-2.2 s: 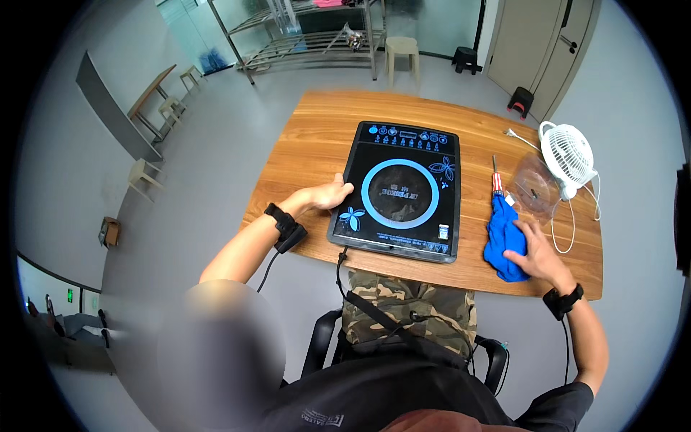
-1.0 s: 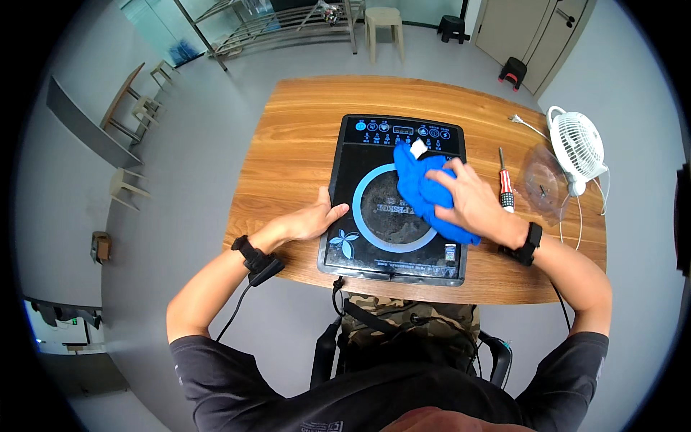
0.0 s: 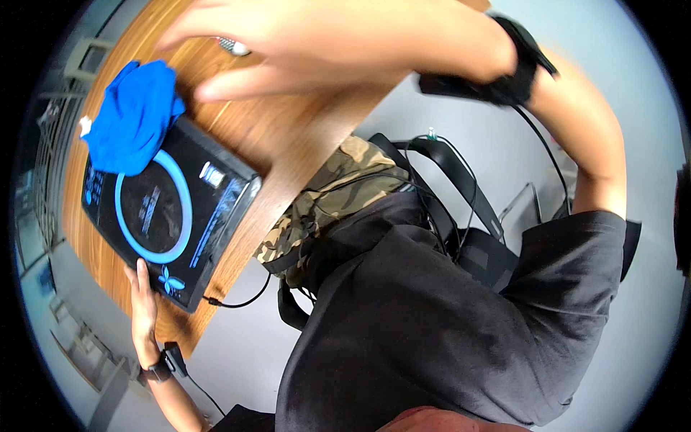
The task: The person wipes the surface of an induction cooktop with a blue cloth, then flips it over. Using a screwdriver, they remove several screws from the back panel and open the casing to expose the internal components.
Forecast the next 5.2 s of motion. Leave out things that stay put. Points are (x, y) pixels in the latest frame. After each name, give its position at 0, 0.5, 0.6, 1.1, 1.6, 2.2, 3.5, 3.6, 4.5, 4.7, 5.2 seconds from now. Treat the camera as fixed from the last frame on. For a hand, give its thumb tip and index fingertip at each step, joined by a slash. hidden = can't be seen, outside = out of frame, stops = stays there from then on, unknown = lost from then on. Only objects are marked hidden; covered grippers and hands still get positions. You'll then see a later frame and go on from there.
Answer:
blue cloth: (134, 117) (134, 117) (134, 117) (135, 117) (123, 136) (119, 188) (197, 159) (183, 136) (119, 139) (118, 163) (129, 183)
left hand: (138, 261)/(140, 254) (141, 251)/(148, 254) (143, 248)/(149, 252) (149, 241)/(147, 245) (153, 241)/(150, 246) (153, 238)/(147, 245) (148, 241)/(144, 243) (149, 239)/(145, 240) (148, 236)/(149, 244) (149, 237)/(149, 245) (131, 240)/(142, 225)
right hand: (219, 102)/(182, 49) (259, 70)/(225, 21) (183, 80)/(146, 47) (144, 137)/(114, 125) (118, 160)/(101, 149) (124, 219)/(106, 212) (219, 170)/(185, 184) (199, 145)/(168, 160) (117, 155)/(99, 157) (120, 186)/(103, 187) (139, 212)/(118, 214)

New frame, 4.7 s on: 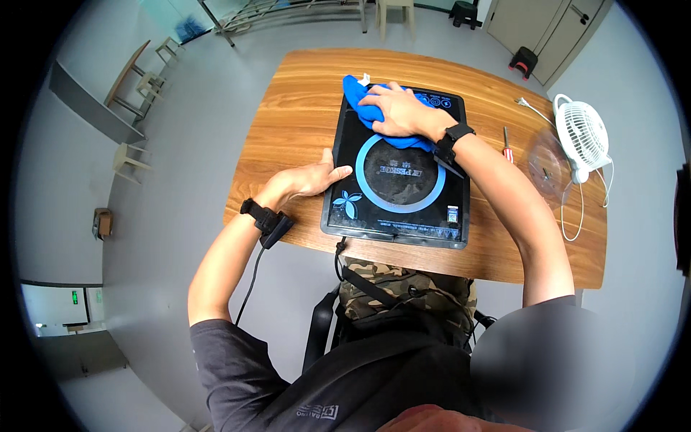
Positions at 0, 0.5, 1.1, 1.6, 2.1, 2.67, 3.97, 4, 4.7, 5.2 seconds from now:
blue cloth: (387, 114) (384, 135) (367, 184) (365, 218) (496, 237) (514, 238) (518, 257) stops
left hand: (352, 168)/(327, 164) (344, 150)/(338, 151) (339, 140)/(334, 171) (348, 157)/(320, 154) (346, 159)/(322, 149) (328, 152)/(312, 144) (332, 162)/(312, 146) (335, 162)/(313, 145) (346, 149)/(326, 140) (371, 154)/(379, 128)
right hand: (376, 125)/(363, 105) (372, 154)/(356, 131) (352, 214)/(332, 192) (360, 258)/(338, 242) (494, 273)/(483, 254) (510, 265)/(508, 241) (511, 260)/(511, 231) (511, 253)/(511, 225) (441, 163)/(454, 133) (441, 161)/(454, 131)

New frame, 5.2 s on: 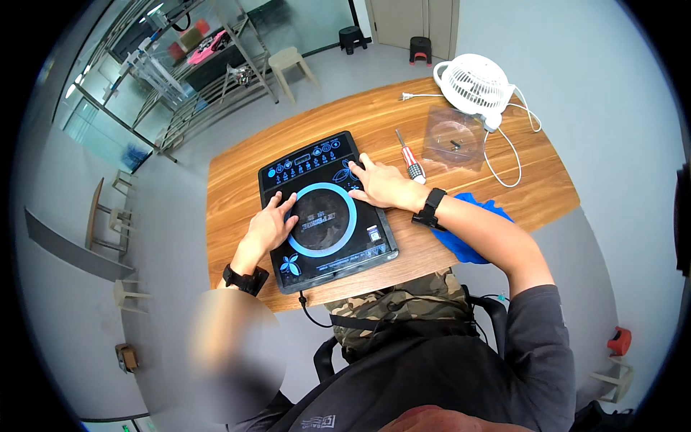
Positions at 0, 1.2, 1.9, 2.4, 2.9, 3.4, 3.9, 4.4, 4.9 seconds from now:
blue cloth: (472, 229) (472, 229) (467, 229) (476, 225) (357, 255) (371, 248) (407, 238) (472, 215) (471, 215)
left hand: (296, 217)/(294, 194) (281, 265)/(277, 247) (283, 269)/(277, 246) (289, 265)/(282, 242) (289, 267)/(280, 242) (289, 266)/(281, 243) (292, 271)/(283, 248) (286, 264)/(280, 247) (284, 254)/(277, 251)
right hand: (352, 194)/(353, 163) (398, 222)/(409, 216) (476, 240)/(460, 217) (485, 227)/(470, 210) (366, 273)/(337, 268) (385, 270)/(355, 263) (421, 256)/(392, 243) (474, 221)/(460, 204) (459, 207)/(449, 180)

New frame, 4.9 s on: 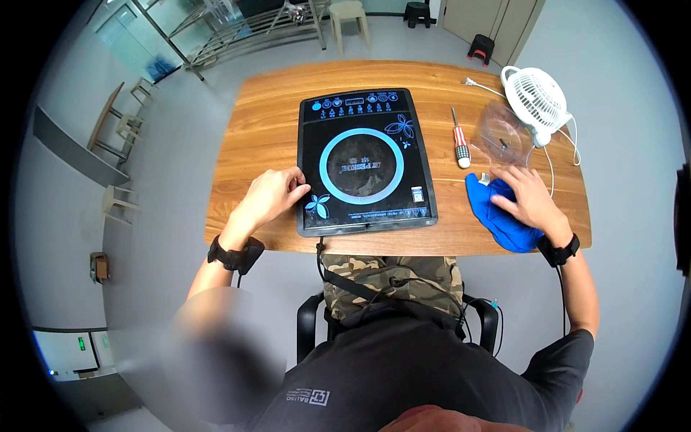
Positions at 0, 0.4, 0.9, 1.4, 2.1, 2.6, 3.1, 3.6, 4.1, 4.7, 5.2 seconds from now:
black induction cooktop: (363, 162) (363, 162) (361, 161) (364, 161) (367, 165) (378, 158) (358, 150) (316, 145) (273, 159) (275, 162) (297, 169)
left hand: (306, 189)/(298, 185) (313, 170)/(307, 150) (317, 178)/(312, 157) (320, 179)/(316, 155) (314, 179)/(311, 161) (338, 182)/(338, 163) (327, 181)/(330, 161) (311, 183)/(315, 162) (221, 127)/(250, 128) (233, 153)/(229, 163) (258, 173)/(254, 196)
right hand: (496, 200)/(494, 171) (405, 150)/(424, 147) (407, 151)/(423, 172) (409, 158)/(431, 183) (418, 165)/(433, 181) (423, 139)/(445, 157) (381, 115)/(412, 130) (286, 104)/(320, 106) (232, 130)/(249, 119) (324, 135)/(363, 144) (331, 149)/(365, 172)

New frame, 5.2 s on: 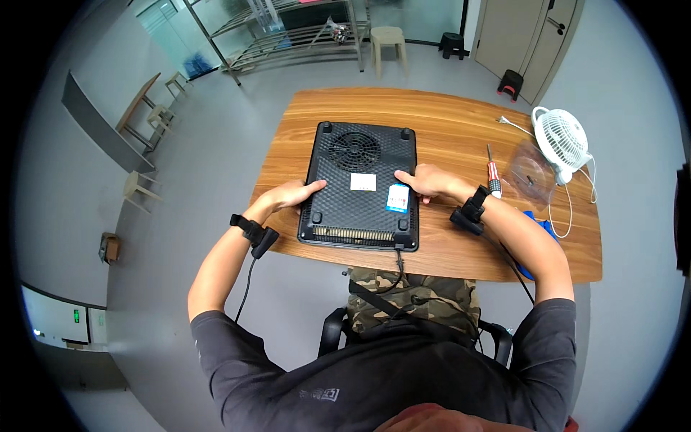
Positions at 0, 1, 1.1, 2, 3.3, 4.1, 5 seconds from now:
black induction cooktop: (362, 185) (372, 186) stops
left hand: (325, 182)/(313, 203) (339, 166)/(320, 194) (342, 164)/(322, 192) (338, 155)/(319, 189) (334, 189)/(338, 159) (338, 190)/(338, 162) (325, 178)/(324, 166)
right hand: (394, 171)/(419, 196) (400, 167)/(431, 193) (406, 166)/(434, 193) (406, 166)/(430, 189) (454, 185)/(475, 181) (451, 189)/(468, 194) (450, 187)/(470, 198)

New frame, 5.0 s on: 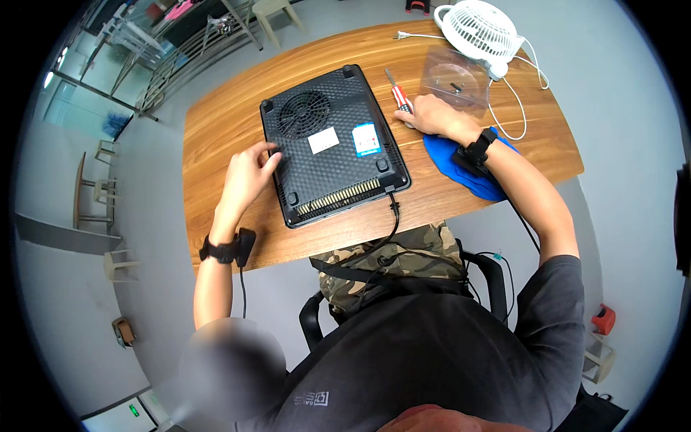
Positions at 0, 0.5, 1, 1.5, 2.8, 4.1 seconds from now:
screwdriver with red and white handle: (401, 97) (401, 97) (391, 96) (393, 89) (400, 156) (415, 192)
left hand: (279, 158)/(273, 148) (277, 208)/(272, 189) (293, 213)/(290, 191) (292, 206)/(289, 191) (397, 162)/(393, 157) (417, 166)/(410, 149)
right hand: (396, 116)/(419, 118) (425, 119)/(443, 118) (399, 119)/(416, 113) (403, 98)/(424, 98) (410, 158)/(435, 145) (398, 141)/(423, 132)

